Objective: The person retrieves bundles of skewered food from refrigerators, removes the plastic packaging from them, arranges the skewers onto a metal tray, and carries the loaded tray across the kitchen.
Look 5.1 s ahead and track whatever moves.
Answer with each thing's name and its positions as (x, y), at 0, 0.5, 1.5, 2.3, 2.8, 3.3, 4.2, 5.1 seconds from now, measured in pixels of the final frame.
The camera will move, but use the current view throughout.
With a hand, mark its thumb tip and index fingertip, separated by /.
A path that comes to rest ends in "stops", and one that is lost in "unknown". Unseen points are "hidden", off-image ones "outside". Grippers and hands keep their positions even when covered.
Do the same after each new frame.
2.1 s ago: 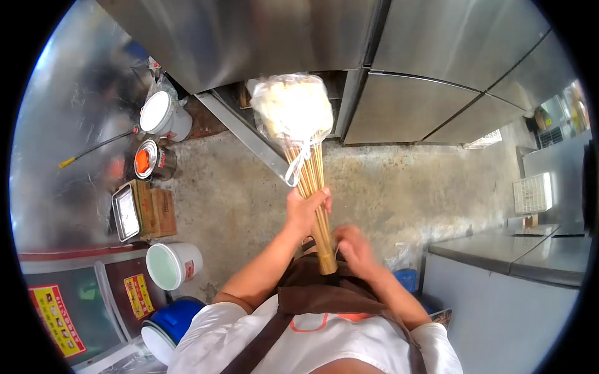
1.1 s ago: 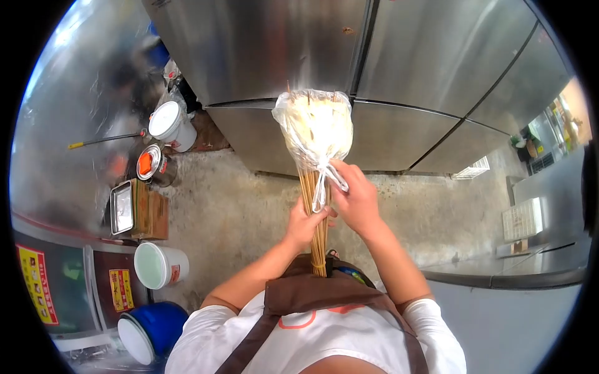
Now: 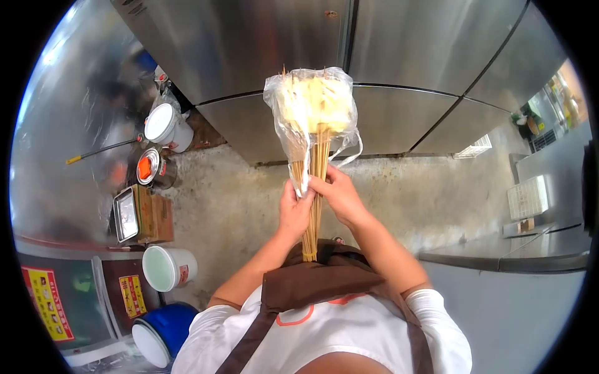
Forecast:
bagged bundle of yellow food skewers: (309, 154) (291, 157) (291, 153) (292, 139) (371, 134) (418, 172) (487, 198) (411, 181)
bundle of yellow food skewers: hidden (327, 154) (333, 149) (362, 116) (404, 258) (419, 353) (428, 351) (432, 347)
left hand: (309, 187)/(306, 177) (305, 186)/(302, 178) (303, 188)/(301, 183) (307, 182)/(302, 176) (364, 170)/(353, 138) (399, 214)/(391, 173) (465, 243)/(467, 204) (395, 227)/(384, 215)
right hand: (310, 177)/(307, 168) (314, 174)/(310, 167) (312, 172)/(315, 168) (336, 124)/(341, 128) (386, 267)/(386, 262) (406, 345)/(406, 348) (415, 345)/(421, 354) (401, 265)/(407, 250)

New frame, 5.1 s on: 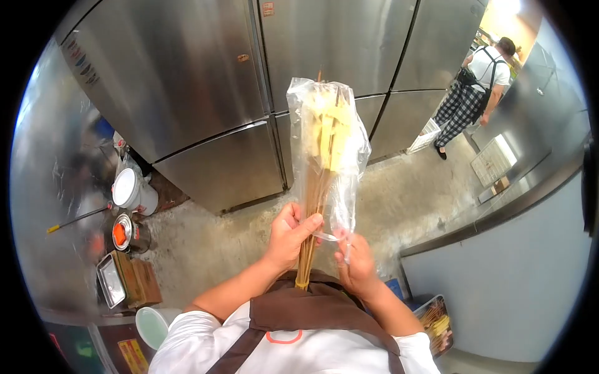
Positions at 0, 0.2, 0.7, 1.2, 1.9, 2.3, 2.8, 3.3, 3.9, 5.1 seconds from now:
bagged bundle of yellow food skewers: (318, 173) (304, 166) (355, 261) (323, 216) (314, 228) (334, 240) (346, 241) (343, 229) (314, 227) (207, 209)
left hand: (315, 216)/(306, 211) (316, 209)/(301, 190) (313, 272)/(328, 246) (313, 226)/(313, 205) (310, 217)/(311, 223) (325, 263)/(335, 241) (325, 248)/(329, 250) (328, 246)/(329, 245) (295, 236)/(283, 241) (225, 227)/(221, 224)
right hand: (338, 251)/(336, 234) (370, 242)/(371, 230) (365, 208)/(364, 217) (320, 235)/(322, 227) (322, 235)/(323, 230) (316, 261)/(314, 254) (336, 247)/(338, 244) (341, 243)/(337, 231) (345, 226)/(342, 224) (264, 137)/(267, 129)

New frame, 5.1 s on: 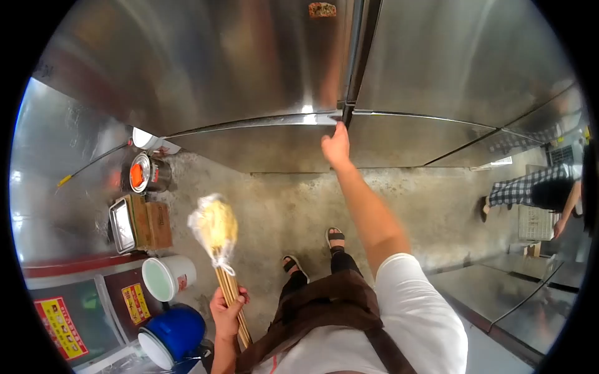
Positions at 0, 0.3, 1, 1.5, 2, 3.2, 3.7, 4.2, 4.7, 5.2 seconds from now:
bagged bundle of yellow food skewers: (222, 262) (203, 232) (207, 236) (305, 130) hidden hidden hidden hidden hidden hidden
stainless steel refrigerator door: (271, 145) (250, 185) (215, 233) (213, 212) (213, 212) (268, 183) (332, 143) (309, 140) stops
stainless steel refrigerator door: (412, 140) (412, 140) (412, 140) (412, 140) (412, 140) (435, 211) (442, 154) stops
bagged bundle of dark meat skewers: hidden hidden hidden hidden hidden hidden (376, 83) (376, 83) (379, 80) (404, 95)
left hand: (242, 297)/(238, 288) (230, 253)/(224, 240) (191, 267)/(186, 252) (189, 244)/(167, 242) (186, 240)/(165, 232) (301, 197)/(299, 180) (392, 75)/(412, 57) (368, 62)/(393, 44) (374, 68)/(391, 44) (376, 86)/(405, 72)
right hand: (325, 137)/(333, 123) (309, 245)/(310, 225) (225, 297)/(223, 286) (310, 175)/(313, 174) (319, 134)/(318, 133) (387, 235)/(388, 231) (405, 215)/(408, 209) (368, 130)/(371, 125) (346, 95)/(347, 87) (349, 102)/(349, 98)

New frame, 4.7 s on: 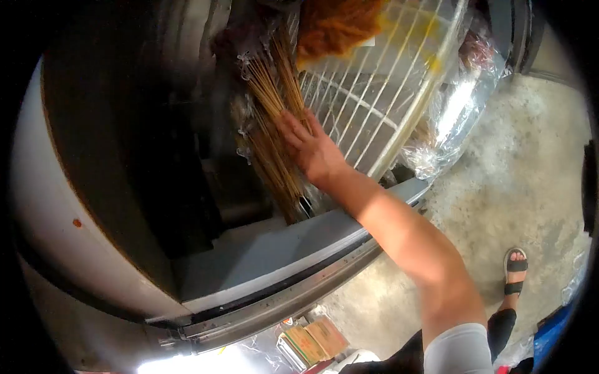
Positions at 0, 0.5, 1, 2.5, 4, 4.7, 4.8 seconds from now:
bundle of red meat skewers: hidden hidden hidden (291, 74) (426, 232) hidden hidden
bagged bundle of dark meat skewers: (265, 89) (266, 62) (266, 62) (266, 62) (266, 62) hidden hidden
right hand: (299, 159)/(286, 146) (303, 183)/(296, 173) (290, 200)/(275, 187) (306, 124)/(308, 115) (450, 370)/(472, 345) unknown

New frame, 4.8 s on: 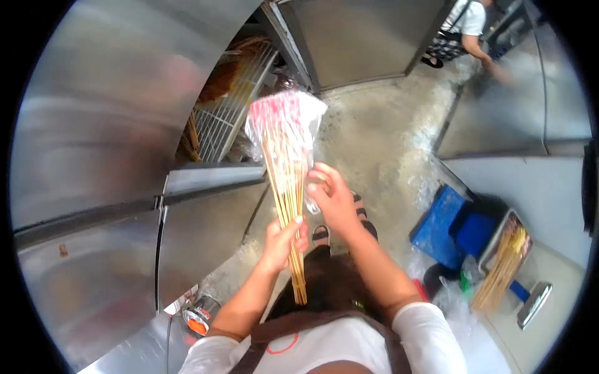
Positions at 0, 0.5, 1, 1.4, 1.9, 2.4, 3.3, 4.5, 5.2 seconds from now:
bundle of red meat skewers: (288, 187) (318, 274) (391, 353) outside (490, 370) (400, 306) (406, 234) (494, 249) (277, 282)
clear plastic bag: (287, 134) (329, 160) (428, 243) (536, 239) (549, 236) (477, 252) (415, 205) (445, 334) hidden
left hand: (299, 218)/(302, 220) (329, 315)/(325, 291) (374, 370)/(378, 356) outside outside (392, 340)/(382, 323) (360, 281)/(372, 262) (479, 267)/(487, 248) (303, 324)/(289, 321)
right hand: (314, 184)/(316, 169) (343, 306)/(344, 293) (406, 366)/(411, 355) (484, 344)/(476, 350) unknown

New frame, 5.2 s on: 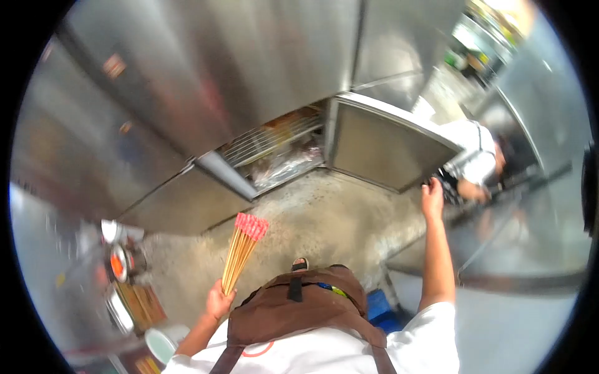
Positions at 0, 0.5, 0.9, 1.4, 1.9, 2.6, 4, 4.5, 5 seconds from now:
stainless steel refrigerator door: (388, 145) (376, 148) (376, 152) (355, 175) (284, 173) hidden (295, 180) stops
bundle of red meat skewers: (240, 254) (235, 285) (229, 304) (205, 333) outside outside outside outside outside
left hand: (236, 291)/(226, 284) (260, 312)/(250, 312) (259, 329)/(248, 328) (231, 351)/(224, 349) outside outside outside (361, 344)/(362, 341) (383, 350)/(387, 342)
right hand: (424, 186)/(432, 178) (415, 117)/(424, 110) (410, 127)/(420, 131) (366, 169)/(375, 163) (260, 157)/(275, 166) (208, 249)/(212, 247) outside outside outside

